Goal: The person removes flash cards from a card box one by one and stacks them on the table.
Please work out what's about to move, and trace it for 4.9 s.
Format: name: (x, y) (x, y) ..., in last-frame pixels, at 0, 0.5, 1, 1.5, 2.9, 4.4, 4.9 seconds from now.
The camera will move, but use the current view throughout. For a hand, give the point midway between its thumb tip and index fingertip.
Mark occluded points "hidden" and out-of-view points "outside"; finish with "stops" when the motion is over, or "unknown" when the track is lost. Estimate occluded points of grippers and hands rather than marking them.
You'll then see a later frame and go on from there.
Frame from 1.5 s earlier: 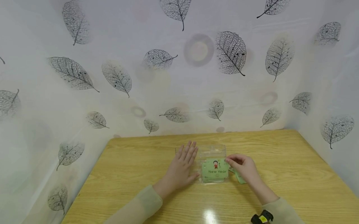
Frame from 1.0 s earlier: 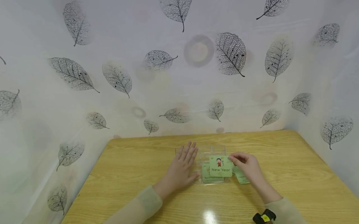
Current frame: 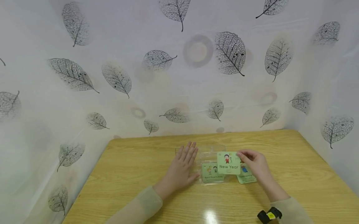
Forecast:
green "New Year" flash card: (229, 163) (233, 162) (237, 161) (241, 162) (242, 164) (240, 168) (240, 168)
right hand: (237, 154) (242, 153) (246, 152) (250, 152) stops

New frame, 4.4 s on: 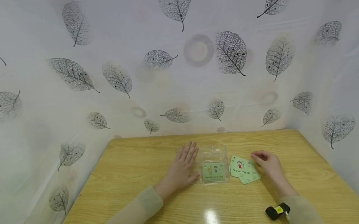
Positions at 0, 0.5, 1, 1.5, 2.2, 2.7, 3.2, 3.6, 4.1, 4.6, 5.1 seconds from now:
right hand: (252, 155) (252, 155) (250, 154) (249, 154) (246, 153) (243, 153) (241, 153) (238, 156) (233, 160) (230, 163) (228, 164)

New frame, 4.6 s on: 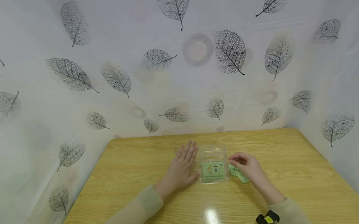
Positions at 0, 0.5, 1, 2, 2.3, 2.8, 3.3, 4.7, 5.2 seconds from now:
green "April Fool's Day" flash card: (213, 171) (213, 171) (213, 171) (214, 171) (214, 171) (214, 171) (215, 170) (218, 166) (221, 163)
right hand: (229, 162) (227, 163) (225, 164) (223, 165) (223, 166) (223, 165) (224, 165) (227, 159) (230, 157)

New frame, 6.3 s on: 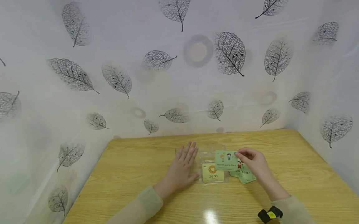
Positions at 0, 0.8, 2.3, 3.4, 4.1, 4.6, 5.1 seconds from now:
green "April Fool's Day" flash card: (227, 161) (231, 159) (241, 159) (241, 165) (241, 166) stops
right hand: (236, 154) (241, 153) (249, 152) (249, 158) stops

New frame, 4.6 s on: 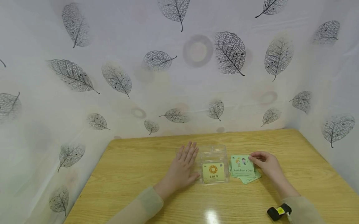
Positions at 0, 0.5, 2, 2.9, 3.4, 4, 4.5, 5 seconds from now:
right hand: (250, 157) (251, 156) (249, 155) (246, 153) (243, 153) (239, 154) (233, 157) (229, 160)

